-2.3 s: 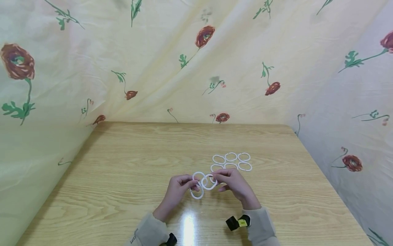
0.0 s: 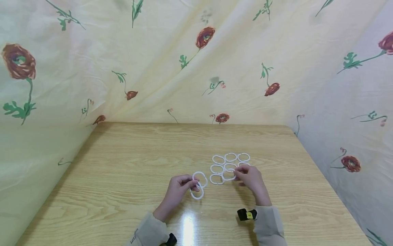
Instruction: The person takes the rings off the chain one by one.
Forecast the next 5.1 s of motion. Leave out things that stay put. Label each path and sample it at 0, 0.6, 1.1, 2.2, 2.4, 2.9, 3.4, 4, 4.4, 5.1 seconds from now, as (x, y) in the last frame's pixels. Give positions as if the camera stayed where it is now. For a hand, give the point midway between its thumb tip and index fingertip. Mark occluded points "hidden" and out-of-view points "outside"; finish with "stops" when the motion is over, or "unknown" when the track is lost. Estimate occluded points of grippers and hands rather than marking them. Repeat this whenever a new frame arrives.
right hand: (241, 173) (243, 175) (245, 177) (241, 175) (237, 175) (227, 176) (214, 182) (213, 183) (213, 182) (215, 180)

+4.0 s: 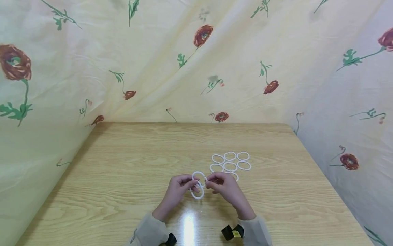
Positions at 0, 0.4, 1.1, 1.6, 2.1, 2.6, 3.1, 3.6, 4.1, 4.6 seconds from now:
white plastic ring: (200, 179) (200, 179) (202, 178) (205, 178) (209, 178) stops
white plastic ring: (197, 191) (197, 192) (195, 186) (195, 184) (197, 183) (198, 180) stops
right hand: (212, 182) (212, 182) (214, 180) (217, 177) (221, 175) stops

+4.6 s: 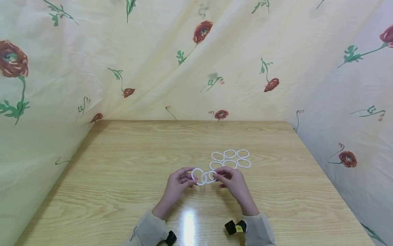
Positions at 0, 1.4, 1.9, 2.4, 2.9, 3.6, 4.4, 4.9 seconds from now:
white plastic ring: (209, 177) (206, 178) (207, 178) (207, 181) (208, 182) (222, 173) (244, 170) (248, 173)
right hand: (220, 174) (217, 176) (218, 176) (218, 177) (219, 177) (233, 170) (257, 169) (260, 173)

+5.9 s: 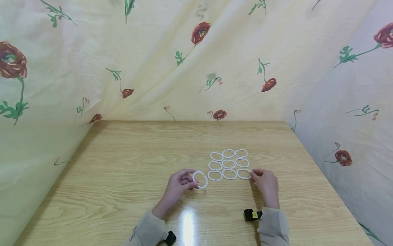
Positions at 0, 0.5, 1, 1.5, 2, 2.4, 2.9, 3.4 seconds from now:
white plastic ring: (200, 180) (201, 179) (203, 181) (204, 185) (209, 184) (212, 185) (213, 187) (215, 187)
left hand: (204, 178) (204, 178) (206, 178) (206, 184) (210, 183) (213, 185) (214, 187) (216, 190)

